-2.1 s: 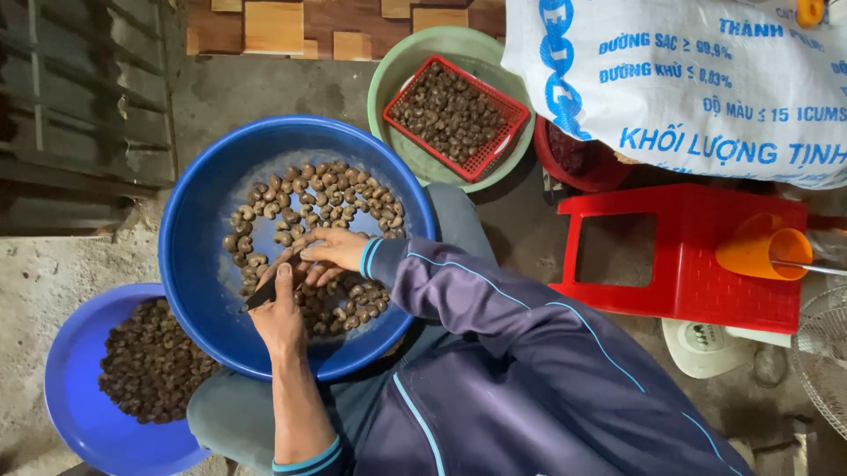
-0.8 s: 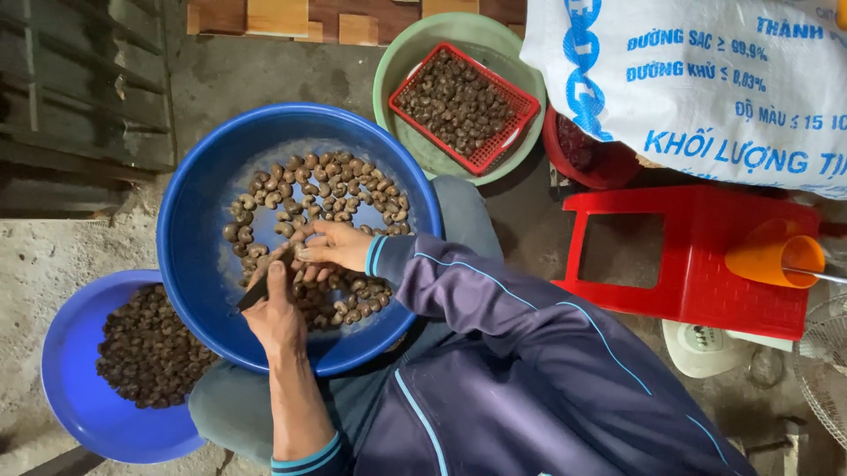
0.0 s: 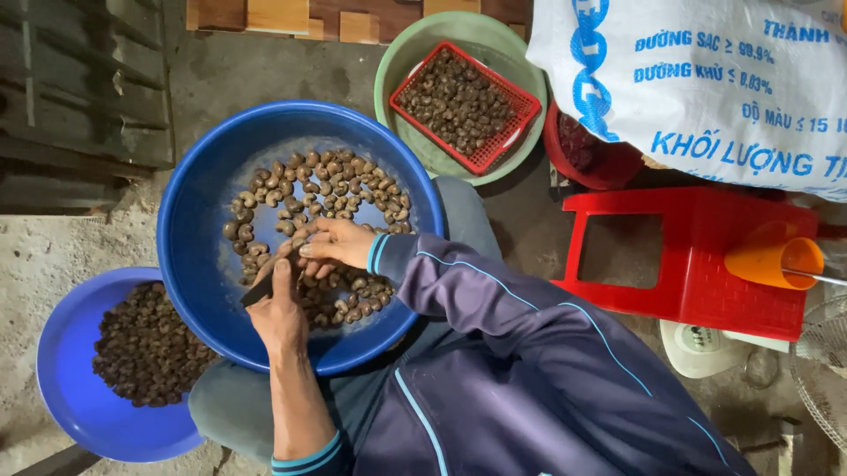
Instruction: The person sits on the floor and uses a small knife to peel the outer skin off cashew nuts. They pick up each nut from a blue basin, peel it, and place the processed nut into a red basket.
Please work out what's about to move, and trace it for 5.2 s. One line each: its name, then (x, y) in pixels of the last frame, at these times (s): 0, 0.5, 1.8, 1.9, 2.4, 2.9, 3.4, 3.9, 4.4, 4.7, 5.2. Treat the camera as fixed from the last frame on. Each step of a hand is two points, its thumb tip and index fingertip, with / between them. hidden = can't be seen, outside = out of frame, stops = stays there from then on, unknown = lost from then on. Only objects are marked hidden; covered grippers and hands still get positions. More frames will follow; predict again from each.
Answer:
small dark knife: (263, 284) (264, 286) (262, 287) (266, 287) (259, 283) (264, 273) (280, 266) (273, 275) (279, 278) (270, 284) (255, 284)
brown cashew nut: (299, 246) (302, 244) (303, 244) (305, 244) (368, 166) hidden hidden hidden hidden hidden hidden
brown cashew nut: hidden hidden hidden hidden hidden hidden hidden (332, 225) (324, 230) (312, 236) (290, 249)
left hand: (278, 263)/(281, 250) (277, 261)/(281, 250) (281, 263)/(286, 249) (281, 264)/(285, 252) (269, 262)/(276, 255) (273, 256)/(277, 242) (291, 248)/(301, 244) (274, 268)/(282, 251) (286, 263)/(287, 249) (287, 248)/(296, 253) (264, 266)/(268, 250)
right hand: (305, 251)/(298, 239) (307, 249)/(300, 238) (310, 248)/(302, 238) (311, 248)/(303, 239) (372, 178)/(366, 157) (383, 143)/(377, 127) (371, 208)/(365, 192) (331, 232)/(333, 224) (329, 226)/(330, 225) (319, 231)/(324, 222) (299, 250)/(296, 242)

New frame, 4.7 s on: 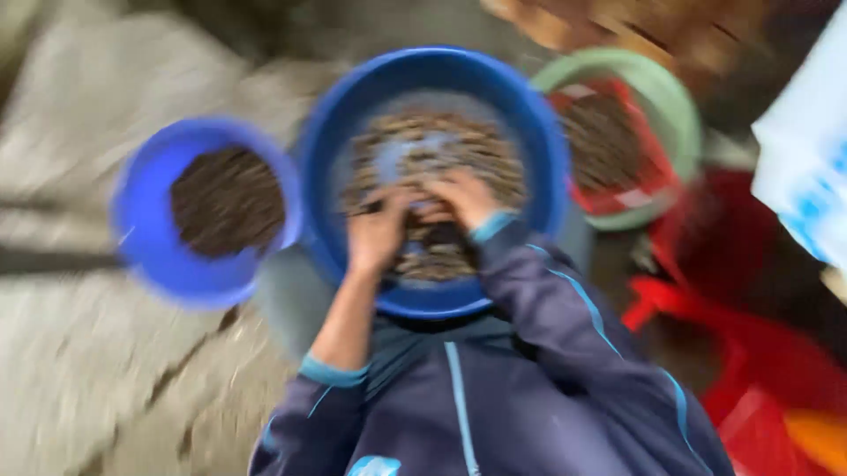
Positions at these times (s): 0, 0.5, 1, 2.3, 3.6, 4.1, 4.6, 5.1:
small dark knife: (375, 206) (368, 199) (370, 204) (361, 204) (345, 207) stops
brown cashew nut: (424, 186) (404, 186) (405, 193) hidden hidden hidden hidden hidden
left hand: (411, 184)/(408, 192) (386, 188)/(390, 176) (393, 192)/(390, 184) (381, 195)/(382, 188) (366, 191)/(366, 185) (367, 186)/(366, 179) (374, 190)/(364, 183) (374, 185)/(354, 182)
right hand: (430, 185)/(432, 180) (413, 191)/(409, 183) (405, 203)/(409, 186) (604, 122)/(654, 87) (396, 184)/(390, 175) (394, 189)/(394, 169) (396, 192)/(394, 161) (400, 198)/(388, 166)

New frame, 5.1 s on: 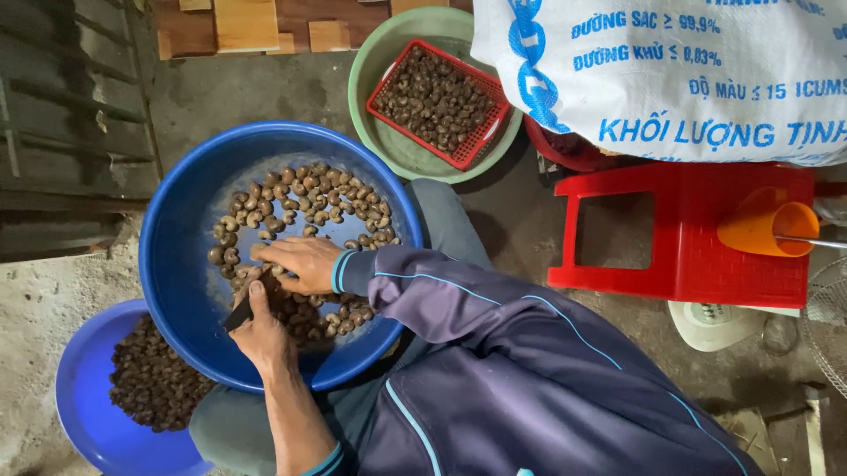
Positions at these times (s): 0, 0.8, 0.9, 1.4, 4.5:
small dark knife: (244, 309) (249, 307) (251, 306) (251, 305) (256, 294)
left hand: (250, 276)/(239, 280) (259, 272)/(249, 275) (262, 272)/(251, 271) (262, 276)/(258, 267) (267, 275)/(269, 265)
right hand: (283, 271)/(254, 251) (288, 268)/(260, 251) (289, 270)/(260, 252) (290, 269)/(260, 249) outside

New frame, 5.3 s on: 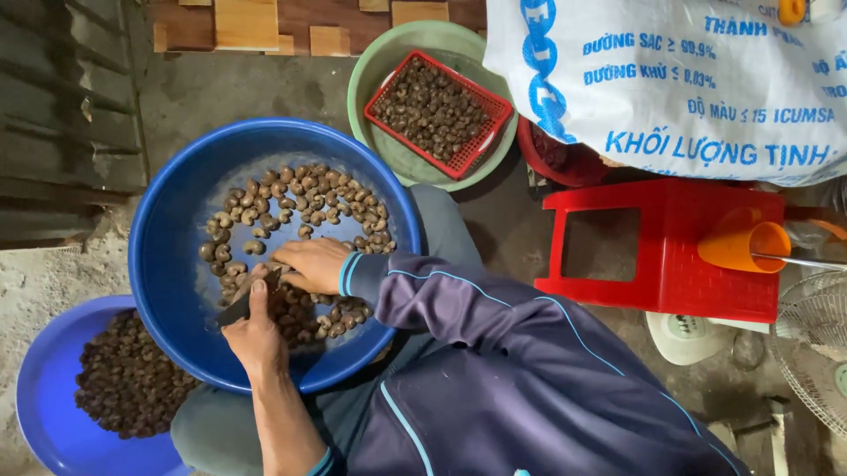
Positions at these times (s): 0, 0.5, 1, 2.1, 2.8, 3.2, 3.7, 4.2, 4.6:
small dark knife: (244, 303) (234, 308) (236, 308) (236, 302) (236, 303) (241, 302) (235, 304) (227, 296) (233, 290)
brown cashew nut: hidden (273, 268) (278, 267) (275, 261) (272, 266) (277, 253) (290, 237) hidden hidden
left hand: (251, 279)/(256, 271) (245, 280)/(247, 274) (245, 279)/(250, 271) (242, 283)/(247, 268) (243, 282)/(248, 266) (249, 281)/(251, 266) (241, 285)/(250, 270) (236, 275)/(249, 265) (237, 266)/(253, 252)
right hand: (286, 274)/(277, 254) (280, 276)/(274, 252) (283, 273)/(276, 254) (272, 269)/(272, 245) (281, 268)/(282, 252) (281, 265)/(269, 243) (289, 246)/(278, 229) (432, 90)/(440, 57) (320, 203)/(305, 180)

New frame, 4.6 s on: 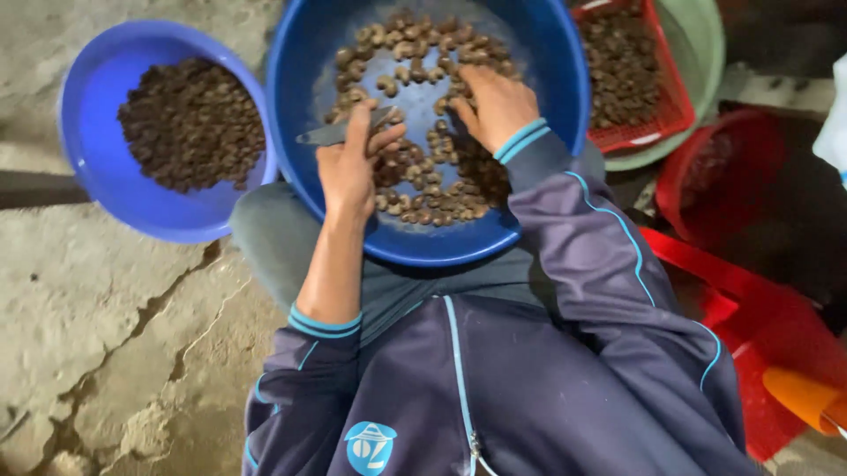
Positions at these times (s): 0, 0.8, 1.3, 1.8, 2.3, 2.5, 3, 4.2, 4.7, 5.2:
small dark knife: (339, 131) (383, 135) (388, 138) (378, 132) (351, 123) (351, 125) (350, 127) (386, 140) (383, 142) (367, 136)
brown cashew nut: hidden (431, 124) (433, 125) (424, 119) (598, 29) hidden hidden hidden hidden hidden
brown cashew nut: hidden hidden hidden hidden hidden hidden hidden (437, 135) (432, 136) (632, 75)
left hand: (361, 111)/(375, 106) (400, 123)/(411, 112) (402, 130)/(413, 117) (406, 123)/(410, 118) (374, 113)/(375, 99) (374, 113)/(380, 99) (375, 115)/(377, 99) (413, 128)/(425, 115) (414, 128)/(424, 116) (399, 128)/(403, 100)
right hand: (462, 101)/(465, 67) (437, 128)/(444, 114) (430, 131)/(429, 106) (425, 133)/(419, 108) (589, 51)/(607, 10) (625, 47)/outside (416, 79)/(410, 52) (439, 130)/(434, 104) (432, 136)/(430, 107) (622, 90)/(647, 57)

